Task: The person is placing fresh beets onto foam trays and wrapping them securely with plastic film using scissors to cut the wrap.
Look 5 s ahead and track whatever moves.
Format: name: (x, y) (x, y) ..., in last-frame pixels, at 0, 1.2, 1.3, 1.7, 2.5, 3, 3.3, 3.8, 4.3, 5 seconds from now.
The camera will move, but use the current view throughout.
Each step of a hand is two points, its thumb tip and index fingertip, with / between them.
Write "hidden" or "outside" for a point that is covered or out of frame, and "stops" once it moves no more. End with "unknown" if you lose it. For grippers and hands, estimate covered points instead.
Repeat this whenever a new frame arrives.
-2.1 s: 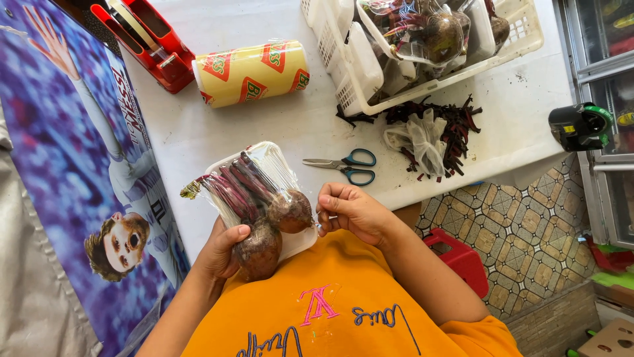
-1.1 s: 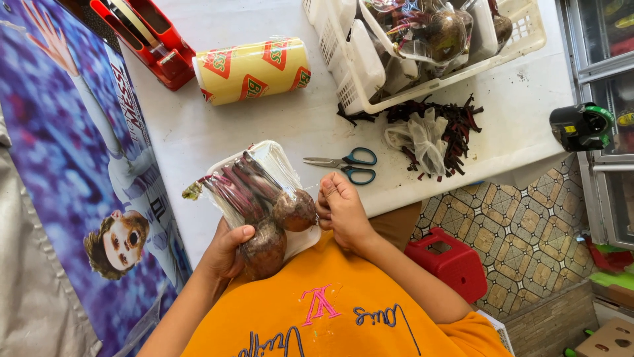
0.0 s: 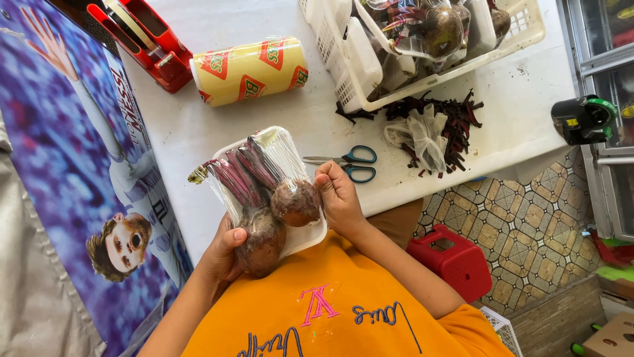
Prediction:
film-wrapped foam tray of beets: (266, 198) (279, 183) (277, 182) (276, 188) (274, 194) (278, 202) (281, 206) (293, 216) (290, 212) (297, 215)
left hand: (248, 233)/(259, 192) (262, 227)/(278, 170) (263, 229)/(274, 170) (262, 239)/(270, 173) (274, 246)/(264, 191) (276, 260)/(266, 203) (278, 263)/(272, 204) (284, 271)/(285, 207) stops
right hand: (321, 170)/(316, 185) (331, 164)/(319, 163) (329, 166)/(330, 169) (311, 176)/(304, 166) (334, 148)/(333, 168) (327, 150)/(324, 164) (320, 153)/(316, 164) (312, 160)/(305, 151) (346, 168)/(342, 164) (348, 155)/(346, 157)

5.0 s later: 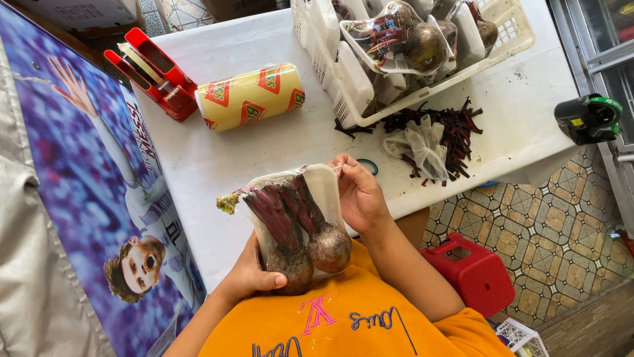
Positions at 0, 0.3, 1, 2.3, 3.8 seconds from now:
film-wrapped foam tray of beets: (296, 227) (295, 228) (294, 229) (301, 227) (277, 211)
left hand: (285, 277)/(287, 218) (284, 276)/(286, 217) (285, 277)/(286, 219) (291, 272)/(287, 218) (247, 247)/(270, 201)
right hand: (342, 167)/(341, 169) (338, 171)/(336, 171) (344, 181)/(341, 177) (341, 167)/(342, 167) (308, 174)/(304, 164)

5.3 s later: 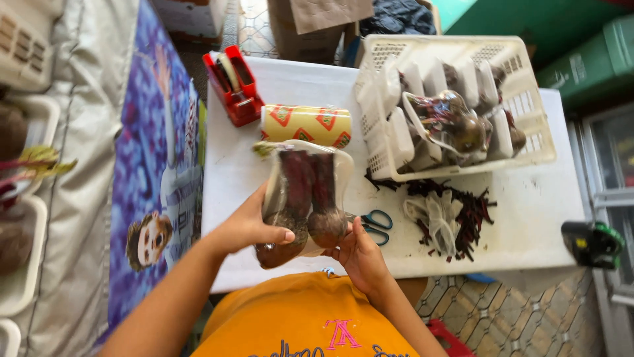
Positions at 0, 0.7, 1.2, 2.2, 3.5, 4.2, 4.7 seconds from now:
film-wrapped foam tray of beets: (305, 200) (296, 253) (294, 254) (302, 254) (307, 253) (309, 257) (309, 259)
left hand: (301, 240)/(300, 191) (295, 265)/(313, 234) (295, 270)/(323, 237) (301, 234)/(298, 231) (309, 201)/(305, 202) (311, 217)/(307, 218) (296, 229)/(302, 233)
right hand: (359, 220)/(325, 220) (322, 235)/(322, 231) (300, 243)/(308, 244) (326, 213)/(327, 223) (318, 208)/(316, 219) (321, 214)/(317, 224) (311, 227)/(311, 233)

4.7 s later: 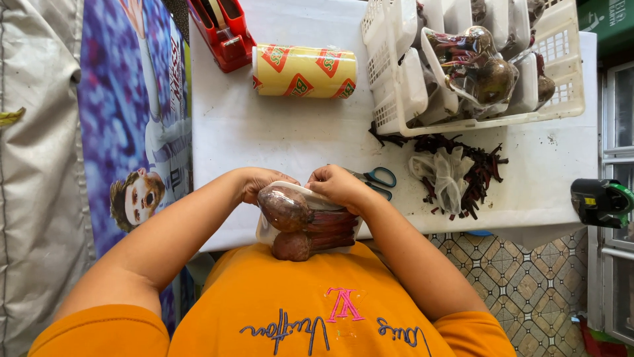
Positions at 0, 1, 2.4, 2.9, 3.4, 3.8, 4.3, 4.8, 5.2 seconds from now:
left hand: (294, 189)/(300, 193) (283, 215)/(297, 177) (296, 226)/(311, 187) (293, 226)/(310, 188) (293, 226)/(310, 188) (293, 228)/(313, 189) (296, 228)/(317, 189) (297, 228)/(319, 190) (294, 233)/(317, 191)
right hand: (310, 189)/(310, 195) (353, 173)/(354, 171) (366, 204)/(375, 204) (376, 191)/(376, 202) (372, 191)/(376, 198) (364, 203)/(372, 210) (367, 203)/(366, 210) (359, 211)/(368, 221) (365, 194)/(365, 205)

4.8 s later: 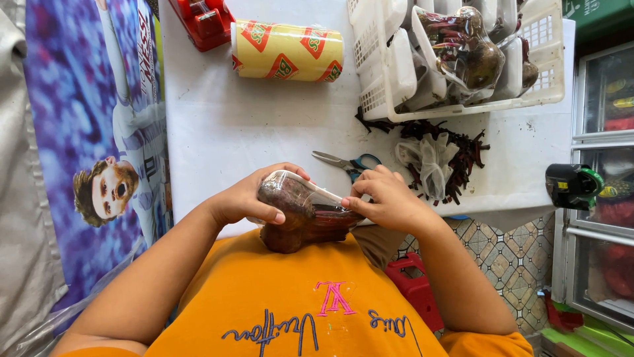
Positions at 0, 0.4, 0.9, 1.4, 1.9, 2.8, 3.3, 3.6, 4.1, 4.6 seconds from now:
film-wrapped foam tray of beets: (306, 211) (305, 212) (312, 217) (308, 226) stops
left hand: (284, 219)/(306, 179) (281, 224)/(304, 179) (287, 238)/(311, 185) (312, 151)/(324, 183) (335, 188)/(328, 192) (341, 201)/(340, 208) (338, 199)/(338, 211) (339, 205)/(341, 211) stops
right hand: (348, 199)/(357, 210) (355, 182)/(354, 193) (352, 178)/(355, 191) (350, 177)/(349, 193) (351, 181)/(349, 196) (337, 200)/(336, 210) (381, 204)/(370, 200) (375, 209)/(369, 211) (386, 197)/(382, 203) (377, 206)/(382, 191)

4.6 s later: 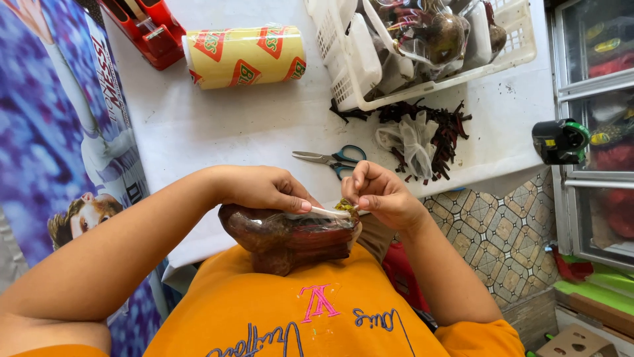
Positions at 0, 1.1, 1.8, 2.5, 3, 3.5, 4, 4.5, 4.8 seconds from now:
left hand: (311, 209)/(321, 214) (315, 205)/(329, 211) (311, 201)/(331, 207) (334, 199)/(333, 198) (326, 179)/(321, 177) (324, 174)/(319, 173) (327, 176)/(323, 175) (321, 168)/(315, 168) (323, 167)/(318, 168)
right hand: (356, 202)/(358, 186) (346, 200)/(343, 192) (339, 192)/(340, 189) (339, 194)/(338, 192) (338, 185)/(337, 179) (343, 179)/(333, 181) (337, 175)/(331, 190) (326, 178)/(325, 178) (321, 180)/(317, 186)

